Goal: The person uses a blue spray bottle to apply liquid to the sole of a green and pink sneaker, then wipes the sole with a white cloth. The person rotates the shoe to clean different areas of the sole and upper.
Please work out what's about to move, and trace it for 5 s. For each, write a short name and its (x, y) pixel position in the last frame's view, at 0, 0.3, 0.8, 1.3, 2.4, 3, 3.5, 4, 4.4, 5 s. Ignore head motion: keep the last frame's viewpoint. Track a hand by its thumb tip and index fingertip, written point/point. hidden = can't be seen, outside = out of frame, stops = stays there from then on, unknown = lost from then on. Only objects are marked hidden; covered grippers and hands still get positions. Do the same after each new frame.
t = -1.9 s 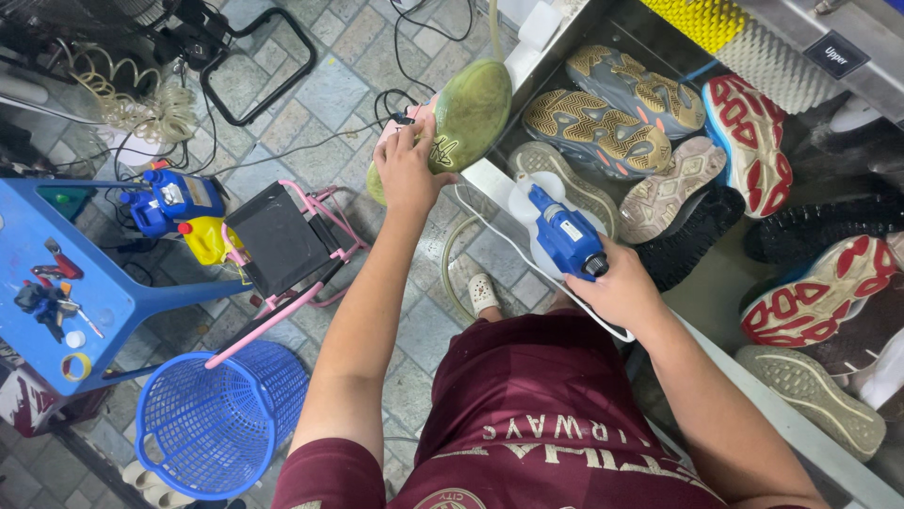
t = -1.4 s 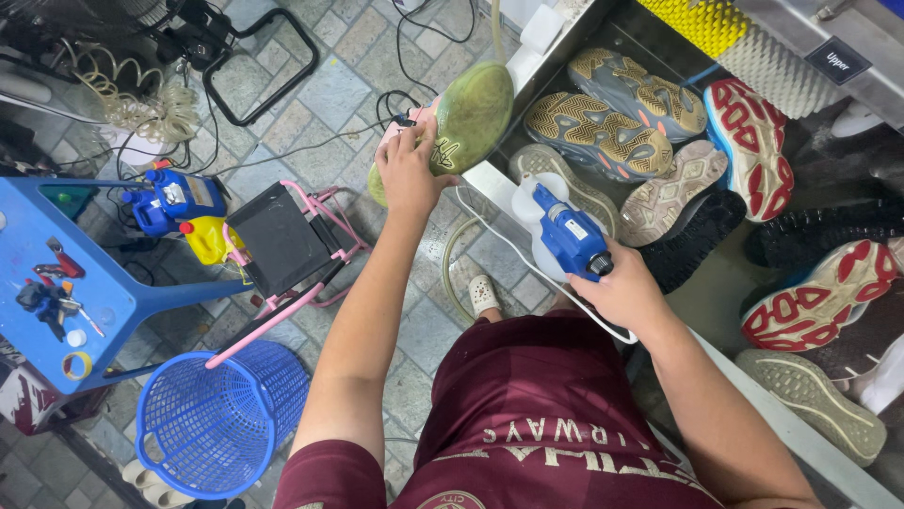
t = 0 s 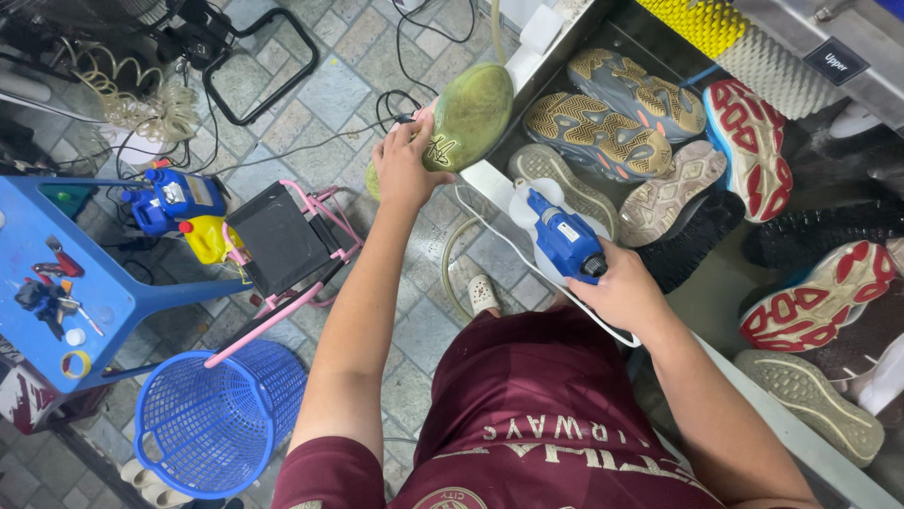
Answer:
blue spray gun with white bottle: (562, 238) (567, 233) (574, 231) (577, 240) (585, 246) (574, 247) (571, 248) (575, 240) (581, 237) (588, 229)
left hand: (450, 187)/(431, 119) (450, 188)/(431, 119) (450, 187)/(428, 121) (435, 180)/(437, 102) stops
right hand: (572, 282)/(586, 241) (570, 276)/(583, 241) (574, 275)/(584, 251) (577, 283)/(588, 253) (582, 286)/(588, 267) (577, 291)/(589, 251) (572, 289)/(585, 252) (577, 284)/(587, 257) stops

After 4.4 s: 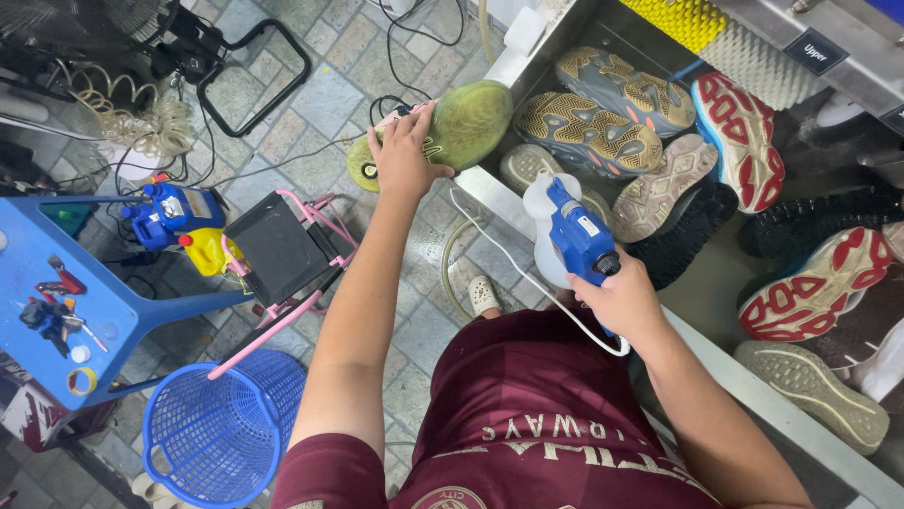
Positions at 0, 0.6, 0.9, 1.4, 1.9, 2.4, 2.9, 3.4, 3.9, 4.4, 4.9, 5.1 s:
pink sneaker with green sole: (434, 133) (433, 132) (435, 131) (434, 133) (435, 134) (435, 134) (436, 133) (437, 131) (440, 133) (432, 137) (454, 156) (451, 157)
blue spray gun with white bottle: (575, 233) (581, 226) (591, 221) (591, 215) (578, 215) (573, 221) (574, 222) (575, 217) (587, 232) (595, 240) (603, 230) (607, 237)
left hand: (449, 181)/(430, 101) (451, 180)/(430, 100) (452, 182)/(431, 104) (453, 184)/(431, 107) (454, 184)/(432, 109) (453, 183)/(432, 105) (454, 182)/(432, 104) (454, 181)/(432, 102) (461, 179)/(436, 100) (449, 179)/(418, 99) (474, 200)/(449, 117) (471, 197)/(443, 115)
right hand: (573, 277)/(580, 261) (573, 269)/(583, 256) (577, 262)/(584, 260) (578, 259)/(584, 253) (567, 259)/(572, 250) (568, 264)/(576, 250) (565, 263)/(573, 251) (562, 259)/(571, 249) (581, 275)/(590, 260) (591, 281)/(594, 270) (596, 270)/(599, 264) (599, 275)/(602, 270)

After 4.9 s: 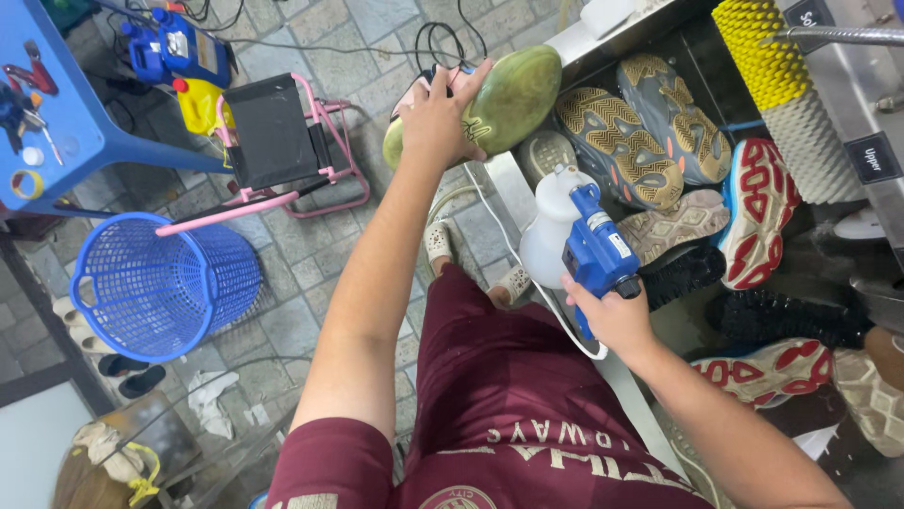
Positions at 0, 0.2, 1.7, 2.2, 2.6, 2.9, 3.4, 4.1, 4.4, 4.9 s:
blue spray gun with white bottle: (589, 246) (590, 254) (578, 246) (579, 234) (575, 237) (574, 235) (577, 233) (576, 234) (572, 238) (575, 241)
left hand: (476, 164)/(486, 64) (475, 160)/(480, 59) (478, 153)/(473, 79) stops
right hand: (567, 281)/(571, 276) (567, 287)/(572, 284) (564, 282)/(568, 271) (564, 272)/(571, 270) (563, 278)/(570, 269) (561, 276)/(569, 264) (565, 274)/(572, 263) (563, 274)/(571, 257) (564, 278)/(573, 258) (567, 283)/(579, 260)

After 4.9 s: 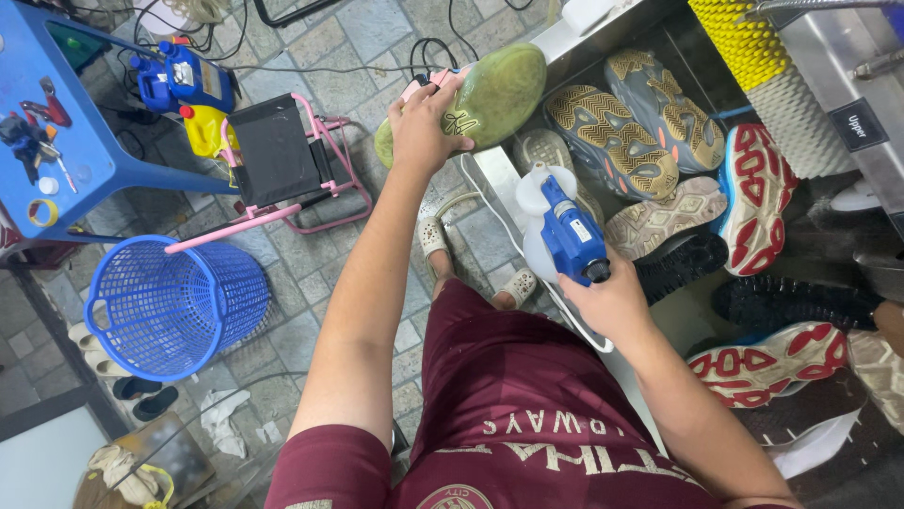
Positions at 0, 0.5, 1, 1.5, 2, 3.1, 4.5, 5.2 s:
blue spray gun with white bottle: (566, 233) (569, 229) (573, 231) (583, 227) (580, 237) (590, 237) (585, 227) (568, 238)
right hand: (561, 275)/(572, 251) (563, 273)/(569, 257) (561, 270)/(572, 258) (565, 269)/(572, 267) stops

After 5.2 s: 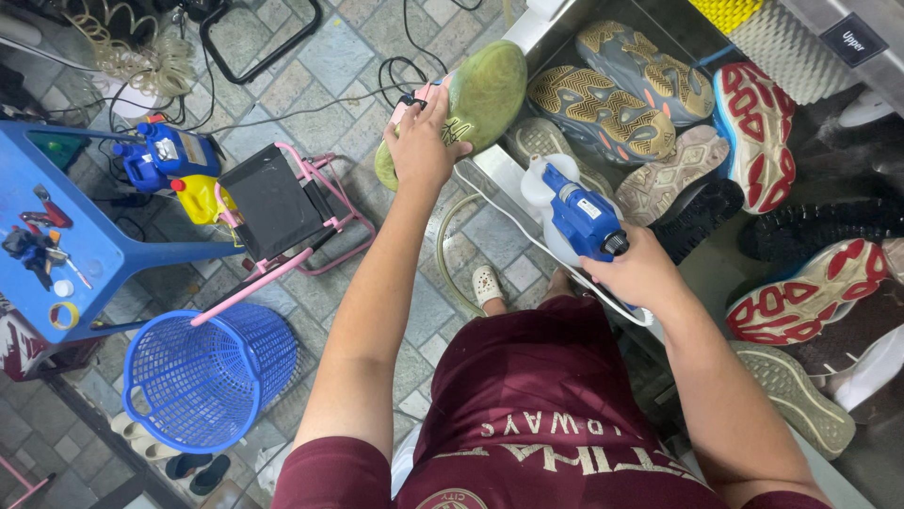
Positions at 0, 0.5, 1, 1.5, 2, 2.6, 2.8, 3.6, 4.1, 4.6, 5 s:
pink sneaker with green sole: (452, 115) (451, 115) (446, 116) (440, 109) (428, 110) stops
blue spray gun with white bottle: (578, 215) (580, 212) (593, 222) (600, 231) (603, 234) (593, 230) (589, 232) (573, 227) stops
left hand: (468, 155)/(442, 88) (467, 156)/(441, 88) (480, 169)/(434, 89) (458, 162)/(446, 55) (455, 157)/(448, 65) (459, 153)/(442, 60) (460, 152)/(442, 59) (462, 150)/(436, 60) stops
right hand: (585, 261)/(594, 247) (585, 259)/(593, 246) (582, 264)/(587, 255) (582, 270)/(592, 270) (582, 272)/(590, 266) (576, 270)/(584, 271) (575, 272)/(582, 269) (568, 270)/(578, 266) stops

